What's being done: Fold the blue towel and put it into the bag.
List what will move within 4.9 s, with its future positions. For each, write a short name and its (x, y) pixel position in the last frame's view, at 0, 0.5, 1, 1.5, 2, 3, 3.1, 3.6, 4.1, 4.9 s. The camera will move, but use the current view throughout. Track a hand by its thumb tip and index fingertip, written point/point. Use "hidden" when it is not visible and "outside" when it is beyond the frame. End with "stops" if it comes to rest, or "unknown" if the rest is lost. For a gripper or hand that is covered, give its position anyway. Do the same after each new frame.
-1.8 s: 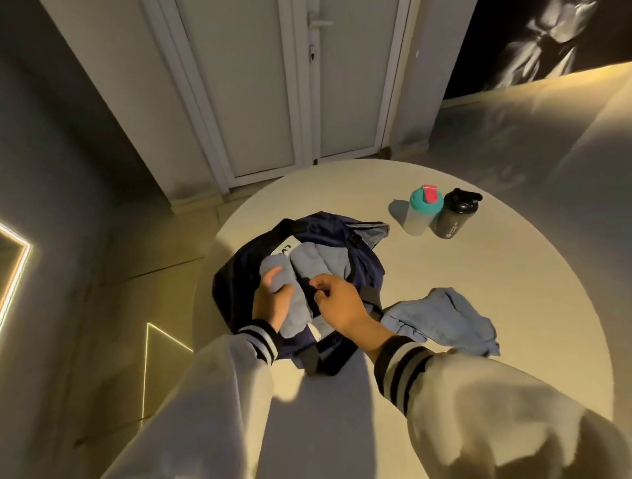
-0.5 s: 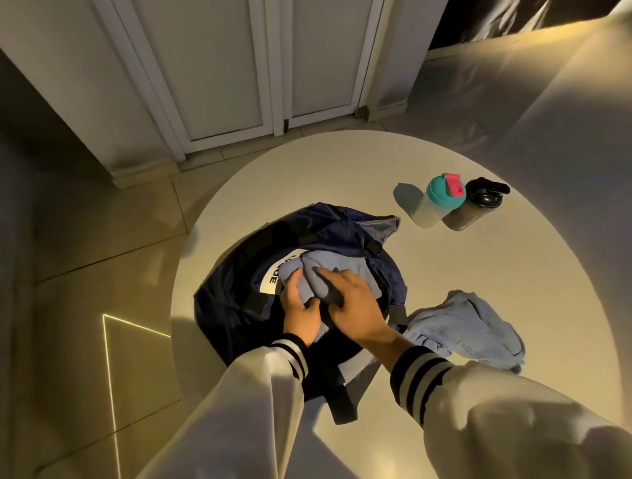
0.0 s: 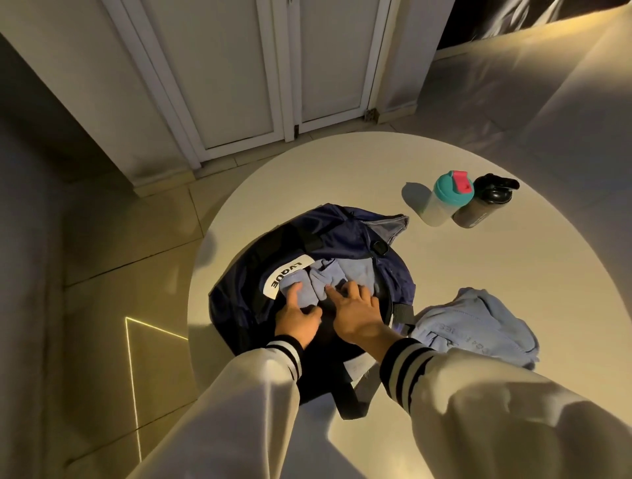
blue towel: (478, 328) (478, 328) (478, 328) (478, 328) (478, 328) (478, 328) (478, 328) (481, 327) (459, 315) (466, 361)
rolled blue towel: (299, 288) (302, 281) (299, 278) (307, 283) (307, 283) (305, 287) (306, 290) (310, 302) stops
left hand: (314, 309)/(300, 283) (314, 295)/(305, 275) (295, 301)/(297, 273) (348, 342)/(347, 302) (330, 327)/(344, 304) (353, 301)/(350, 264) (360, 312)/(354, 278) (442, 357)/(447, 350) (459, 372)/(458, 349) (449, 421)/(447, 405)
right hand: (339, 314)/(329, 283) (328, 299)/(326, 278) (314, 302)/(305, 277) (363, 322)/(359, 298) (386, 331)/(364, 301) (374, 300)/(356, 278) (382, 306)/(367, 282) (463, 359)/(448, 348) (479, 366)/(469, 344) (481, 447)/(476, 447)

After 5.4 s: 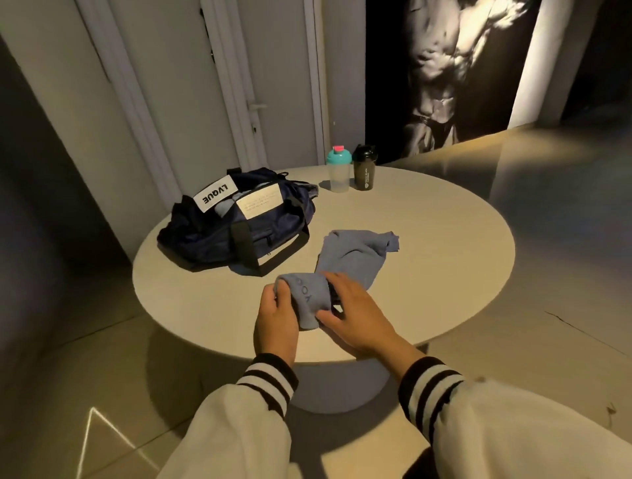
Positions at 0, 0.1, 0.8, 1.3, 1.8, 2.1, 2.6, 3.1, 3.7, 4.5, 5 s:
blue towel: (341, 269) (338, 269) (353, 270) (362, 267) (352, 278) (359, 276) (329, 287) (340, 288) (327, 283) (331, 282) (323, 305)
left hand: (282, 279)/(293, 284) (278, 279)/(291, 286) (308, 279)/(312, 272) (310, 290)/(315, 283) (286, 294)/(287, 282) (315, 304)/(301, 300) (231, 283)/(234, 278) (286, 295)/(292, 263) (264, 292)/(269, 285) (243, 286)/(256, 273) (287, 292)/(299, 284)
right hand: (317, 309)/(320, 274) (316, 312)/(316, 279) (332, 300)/(331, 285) (325, 302)/(318, 289) (323, 307)/(317, 310) (329, 306)/(327, 287) (322, 308)/(330, 292) (335, 306)/(328, 301) (319, 311)/(327, 303) (326, 306)/(323, 298) (315, 289)/(309, 284)

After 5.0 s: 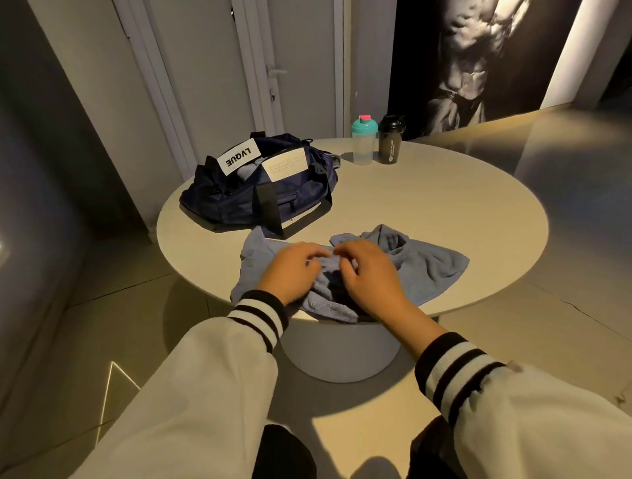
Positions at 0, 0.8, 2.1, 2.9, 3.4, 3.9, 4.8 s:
blue towel: (346, 275) (359, 273) (353, 269) (363, 267) (364, 259) (359, 261) (396, 251)
left hand: (313, 258)/(325, 251) (336, 271)/(346, 263) (402, 265)/(384, 245) (444, 276)/(435, 255) (450, 263)/(428, 242) (427, 230)/(428, 229) (383, 259)/(384, 258)
right hand: (343, 256)/(337, 251) (394, 257)/(395, 249) (459, 272)/(463, 251) (489, 261)/(484, 248) (506, 257)/(503, 243) (467, 238)/(454, 218) (425, 261)/(420, 246)

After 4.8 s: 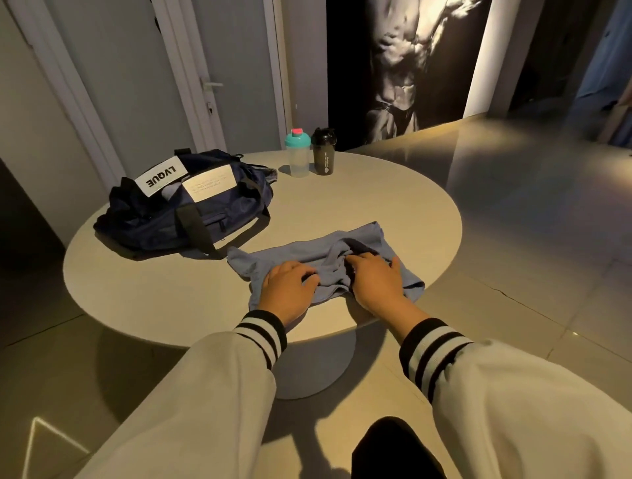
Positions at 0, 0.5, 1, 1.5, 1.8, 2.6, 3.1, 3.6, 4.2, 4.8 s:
blue towel: (326, 265) (319, 267) (314, 273) (323, 270) (321, 278) (337, 270) (325, 275) (319, 278) (318, 274) (312, 277)
left hand: (312, 274)/(315, 272) (261, 286)/(259, 270) (268, 298)/(269, 283) (260, 299)/(263, 285) (238, 308)/(254, 288) (263, 278)/(266, 272) (249, 300)/(259, 281) (276, 304)/(285, 288) (334, 312)/(330, 283) (282, 276)/(293, 263)
right hand: (353, 272)/(348, 257) (310, 295)/(306, 279) (283, 299)/(287, 311) (301, 288)/(305, 283) (286, 305)/(290, 301) (280, 267)/(289, 263) (282, 306)/(284, 296) (293, 311)/(292, 301) (362, 297)/(359, 289) (307, 311)/(301, 293)

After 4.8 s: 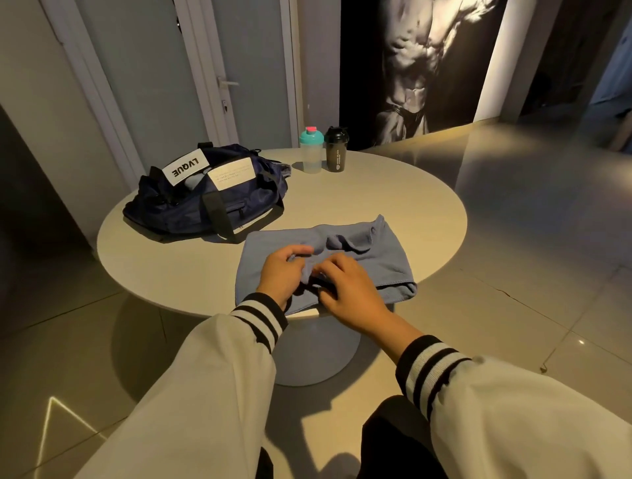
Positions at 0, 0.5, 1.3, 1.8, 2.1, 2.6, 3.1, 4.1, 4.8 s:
blue towel: (326, 259) (324, 259) (324, 260) (323, 265) (322, 268) (320, 271) (320, 273) (327, 273) (314, 278)
left hand: (299, 258)/(309, 246) (290, 272)/(292, 253) (321, 279)/(330, 280) (308, 291)/(320, 288) (307, 302)/(314, 304) (324, 300)/(327, 297) (366, 299)/(370, 292) (309, 268)/(314, 257) (261, 247)/(275, 253)
right hand: (321, 289)/(316, 273) (327, 282)/(324, 266) (352, 284)/(350, 273) (361, 296)/(350, 292) (356, 297)/(349, 288) (379, 308)/(366, 290) (402, 307)/(390, 292) (352, 251)/(349, 241) (333, 240)/(325, 231)

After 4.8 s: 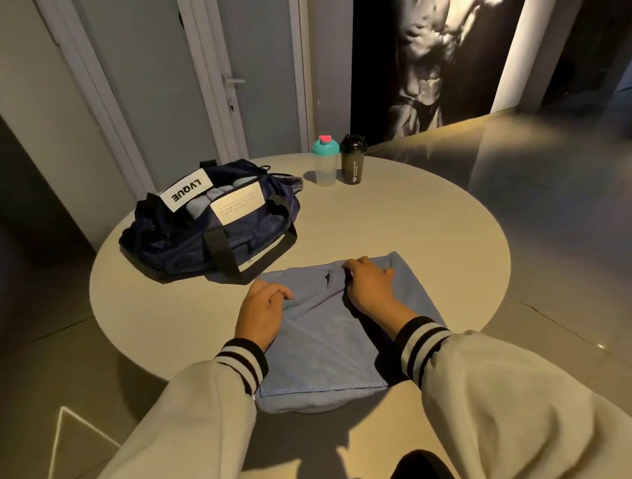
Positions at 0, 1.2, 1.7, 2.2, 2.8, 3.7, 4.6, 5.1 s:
blue towel: (334, 328) (353, 323) (353, 326) (348, 318) (348, 319) (342, 315) (338, 326) (338, 329)
left hand: (273, 292)/(289, 299) (279, 294)/(273, 279) (273, 293)/(265, 278) (279, 291)/(258, 269) (280, 290)/(265, 268) (285, 333)/(279, 310) (267, 379)/(269, 385) (271, 390)/(278, 387)
right hand: (355, 280)/(345, 268) (310, 296)/(311, 288) (313, 304)/(306, 298) (312, 284)/(309, 266) (304, 287)/(308, 281) (321, 352)/(314, 336) (327, 376)/(314, 364) (331, 381)/(313, 372)

